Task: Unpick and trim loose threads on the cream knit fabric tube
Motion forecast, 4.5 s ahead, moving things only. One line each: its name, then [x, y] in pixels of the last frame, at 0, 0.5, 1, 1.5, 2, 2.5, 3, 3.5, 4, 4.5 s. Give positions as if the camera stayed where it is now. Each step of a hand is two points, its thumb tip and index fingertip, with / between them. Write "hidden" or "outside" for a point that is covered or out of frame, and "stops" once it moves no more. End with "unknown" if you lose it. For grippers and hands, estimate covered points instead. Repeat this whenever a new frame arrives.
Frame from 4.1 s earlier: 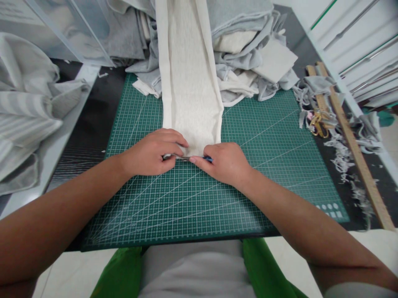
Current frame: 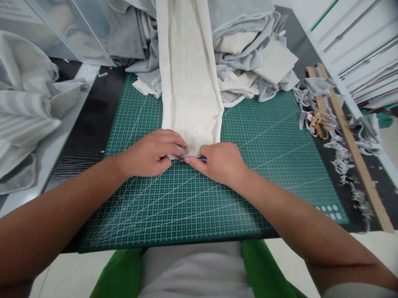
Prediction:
cream knit fabric tube: [189, 80] [190, 78] [190, 76] [189, 75] [189, 71] [188, 69] [188, 69] [189, 68] [188, 69] [189, 72]
small blue-handled thread snips: [195, 160] [205, 153] [226, 136] [211, 151] [208, 140] [205, 144] [204, 144] [202, 146] [199, 147] [199, 147]
left hand: [168, 155]/[182, 160] [176, 152]/[184, 154] [184, 155]/[185, 149] [184, 155]/[187, 151] [176, 153]/[187, 151] [172, 151]/[186, 152] stops
right hand: [185, 158]/[205, 161] [195, 153]/[212, 156] [217, 132]/[230, 142] [201, 151]/[218, 158] [194, 136]/[216, 145] [195, 144]/[217, 151] [194, 145]/[215, 153] [191, 146]/[212, 153] [189, 148]/[208, 153] [189, 147]/[207, 152]

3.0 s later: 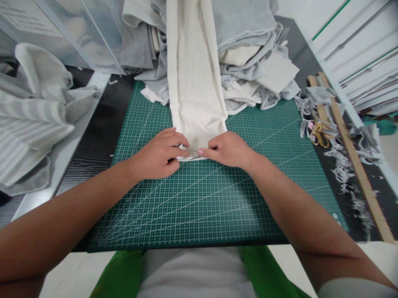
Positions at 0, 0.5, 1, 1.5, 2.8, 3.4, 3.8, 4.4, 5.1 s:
small blue-handled thread snips: [207, 151] [205, 152] [203, 153] [202, 153] [201, 154] [199, 154] [200, 153] [197, 155] [195, 156]
left hand: [177, 157]/[189, 158] [177, 157]/[189, 158] [178, 157]/[189, 158] [177, 157]/[189, 158] [178, 158]/[189, 158] [177, 158]/[190, 158] [177, 158]/[188, 159] [178, 158]/[188, 160] [166, 157]/[171, 159]
right hand: [198, 151]/[218, 159] [195, 152]/[215, 159] [193, 154]/[211, 159] [193, 153]/[210, 158] [191, 153]/[210, 160] [190, 154]/[206, 158] [190, 151]/[210, 161] [188, 153]/[207, 162] [185, 155]/[205, 160]

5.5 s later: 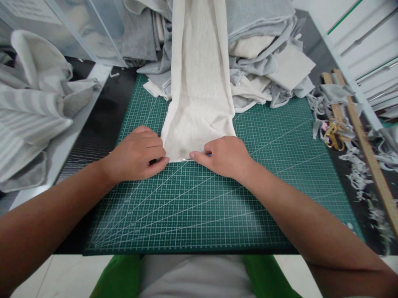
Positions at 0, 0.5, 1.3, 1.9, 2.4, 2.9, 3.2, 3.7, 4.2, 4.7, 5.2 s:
small blue-handled thread snips: [200, 155] [201, 155] [200, 152] [200, 153] [200, 153] [198, 155] [196, 156] [193, 155] [191, 156] stops
left hand: [168, 157]/[158, 161] [169, 160]/[178, 161] [172, 158]/[179, 159] [172, 159]/[181, 159] [170, 159]/[181, 159] [170, 158]/[181, 159] [170, 158]/[181, 159] [170, 158]/[180, 160] stops
right hand: [190, 154]/[210, 161] [191, 154]/[212, 162] [189, 150]/[211, 162] [190, 152]/[209, 161] [190, 152]/[209, 162] [186, 153]/[207, 162] [186, 154]/[205, 160] [182, 155]/[204, 160] [181, 155]/[201, 157] stops

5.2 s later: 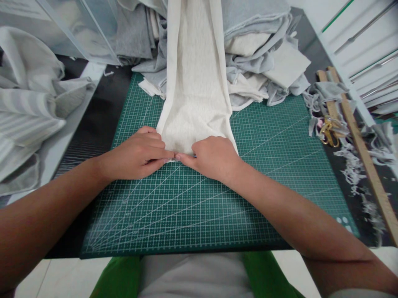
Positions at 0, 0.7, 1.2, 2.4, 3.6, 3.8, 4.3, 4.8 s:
left hand: [167, 158]/[176, 160] [167, 159]/[173, 162] [167, 158]/[173, 161] [164, 158]/[173, 161] [166, 159]/[172, 163] [165, 159]/[167, 164] [164, 159]/[164, 165] [164, 159]/[156, 165]
right hand: [177, 155]/[198, 158] [174, 155]/[196, 158] [176, 155]/[196, 156] [177, 152]/[204, 164] [172, 156]/[193, 158] [172, 155]/[193, 158] [170, 155]/[194, 161] [169, 156]/[193, 161]

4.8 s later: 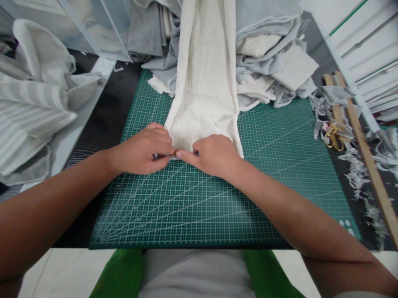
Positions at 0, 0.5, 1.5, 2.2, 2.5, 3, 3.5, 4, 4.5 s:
small blue-handled thread snips: [187, 154] [185, 155] [183, 156] [179, 156] stops
left hand: [171, 155]/[163, 161] [170, 156]/[165, 162] [168, 155]/[175, 160] [166, 154]/[171, 162] [166, 154]/[173, 161] [165, 155]/[175, 161] [163, 155]/[170, 163] [163, 155]/[169, 161] [160, 155]/[172, 159]
right hand: [176, 153]/[198, 159] [174, 153]/[195, 157] [173, 154]/[193, 157] [170, 155]/[192, 157] [170, 154]/[191, 158] [170, 154]/[192, 155] [167, 153]/[189, 155] stops

